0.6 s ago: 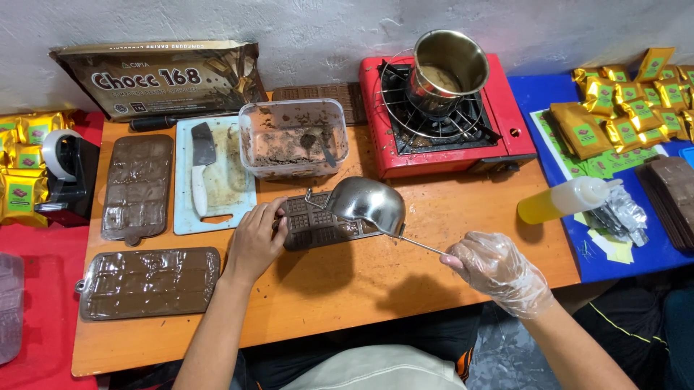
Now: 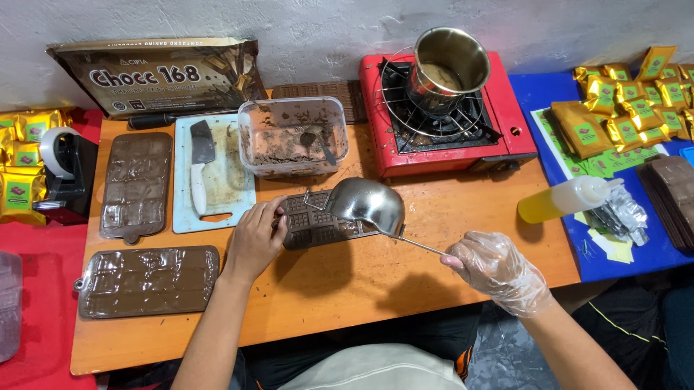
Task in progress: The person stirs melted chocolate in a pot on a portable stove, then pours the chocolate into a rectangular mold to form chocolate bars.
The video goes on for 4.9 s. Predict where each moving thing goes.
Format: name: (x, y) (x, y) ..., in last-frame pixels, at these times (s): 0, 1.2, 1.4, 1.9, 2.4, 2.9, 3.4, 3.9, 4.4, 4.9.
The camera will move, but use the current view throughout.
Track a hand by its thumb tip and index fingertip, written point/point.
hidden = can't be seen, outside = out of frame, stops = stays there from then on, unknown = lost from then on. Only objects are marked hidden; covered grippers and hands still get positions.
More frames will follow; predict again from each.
left hand: (282, 218)/(285, 199) (282, 218)/(285, 199) (282, 218)/(285, 199) (282, 218)/(284, 199) (276, 215)/(285, 199) (269, 220)/(284, 199) stops
right hand: (442, 262)/(460, 265) (442, 264)/(461, 267) (444, 264)/(460, 266) (438, 261)/(458, 262) (445, 255)/(464, 258) (446, 254)/(463, 255) (443, 253)/(461, 253) (443, 252)/(461, 252) (448, 249)/(467, 250) (450, 247)/(465, 249)

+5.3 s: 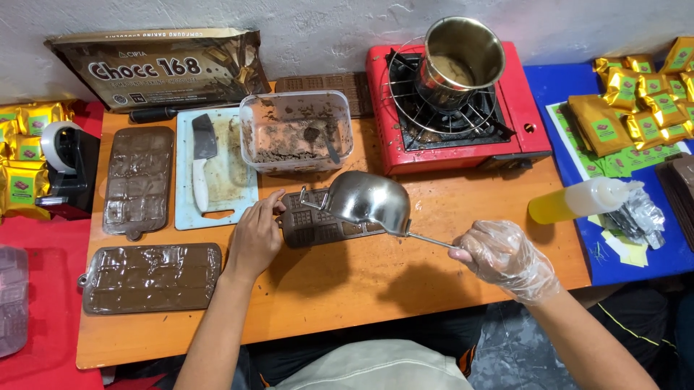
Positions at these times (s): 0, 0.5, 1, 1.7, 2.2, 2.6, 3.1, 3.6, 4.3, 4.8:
steel melting pot with long handle: (368, 200) (361, 204) (360, 205) (361, 206) (363, 206) (363, 208) (363, 210) (362, 210) (367, 194) (389, 164)
right hand: (451, 252)/(466, 253) (443, 254)/(459, 253) (442, 255)/(458, 253) (444, 254)/(460, 252) (445, 255)/(461, 251) (446, 257)/(464, 254) (445, 258)/(463, 255) (445, 256)/(463, 253) (449, 240)/(454, 252) (457, 207)/(444, 240)

